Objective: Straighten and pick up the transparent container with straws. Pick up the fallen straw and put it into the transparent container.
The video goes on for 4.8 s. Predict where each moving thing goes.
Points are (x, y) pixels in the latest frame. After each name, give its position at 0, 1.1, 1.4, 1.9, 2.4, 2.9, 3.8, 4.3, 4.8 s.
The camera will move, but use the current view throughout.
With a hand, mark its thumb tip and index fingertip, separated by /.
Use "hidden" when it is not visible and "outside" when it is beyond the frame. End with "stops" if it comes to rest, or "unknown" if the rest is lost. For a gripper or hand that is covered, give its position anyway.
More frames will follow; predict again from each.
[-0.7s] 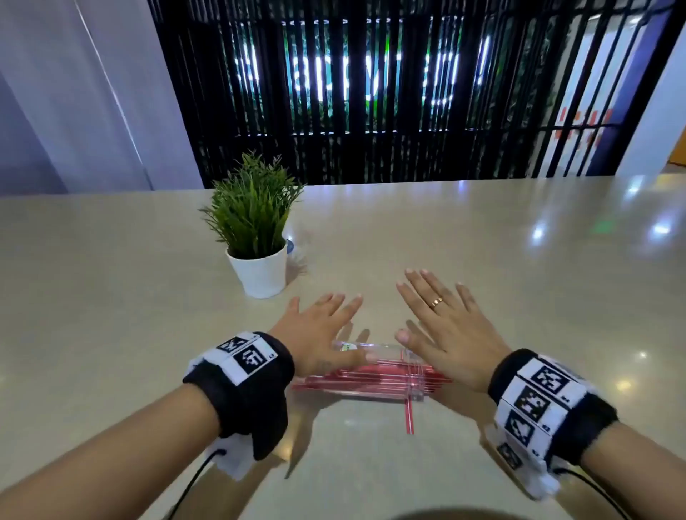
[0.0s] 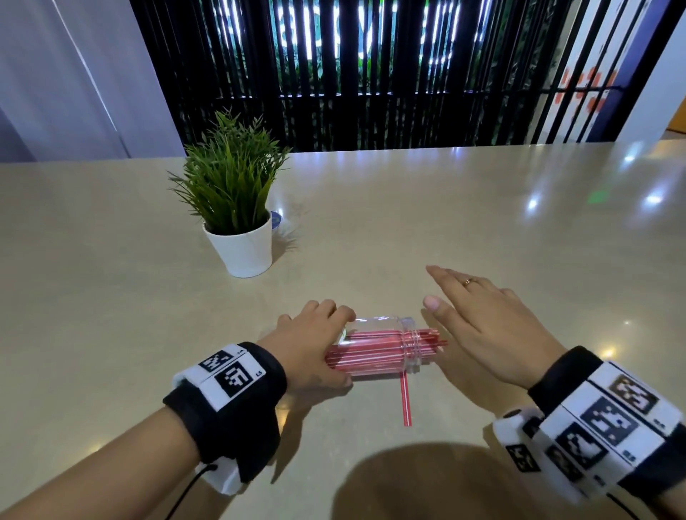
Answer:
transparent container with red straws: (359, 348) (357, 274) (357, 255) (325, 243) (319, 269) (325, 287) (338, 268) (330, 263) (320, 257)
red striped straw: (404, 388) (404, 388) (404, 388) (404, 388) (414, 372) (420, 362) (385, 87) (336, 157) hidden
left hand: (359, 376)/(359, 313) (376, 274)/(365, 236) (370, 277)/(342, 232) (341, 261)/(327, 220) (329, 285)/(321, 242) (335, 302)/(327, 263) (346, 287)/(342, 239) (340, 278)/(331, 233) (329, 275)/(324, 227)
right hand: (428, 295)/(424, 262) (383, 256)/(372, 225) (369, 238)/(371, 206) (406, 334)/(417, 341) (413, 357)/(420, 354) (415, 364)/(429, 353) (383, 81)/(388, 67) (329, 142)/(337, 137) (349, 98)/(341, 104)

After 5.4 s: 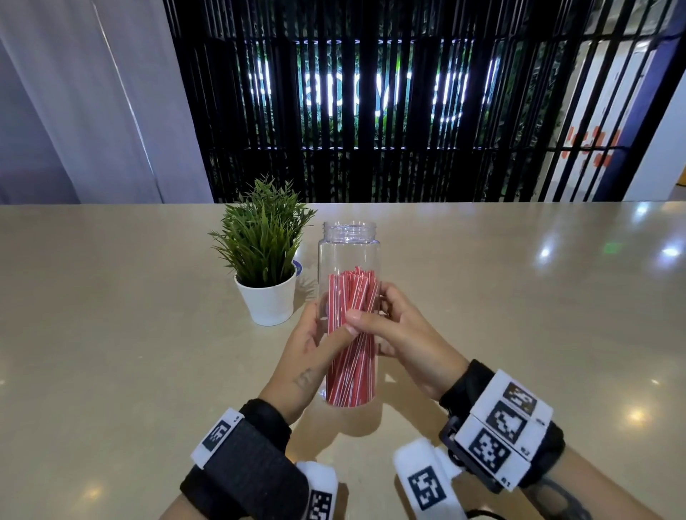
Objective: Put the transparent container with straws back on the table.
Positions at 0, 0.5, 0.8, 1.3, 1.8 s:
transparent container with red straws: (348, 315) (346, 274) (330, 249) (336, 277) (341, 278)
left hand: (357, 329)/(353, 286) (347, 298)/(324, 253) (331, 272)/(307, 235) (317, 307)/(328, 265) (325, 305)/(322, 264)
right hand: (347, 316)/(349, 286) (342, 273)/(350, 245) (318, 259)/(331, 237) (333, 282)/(347, 265) (335, 286)/(355, 267)

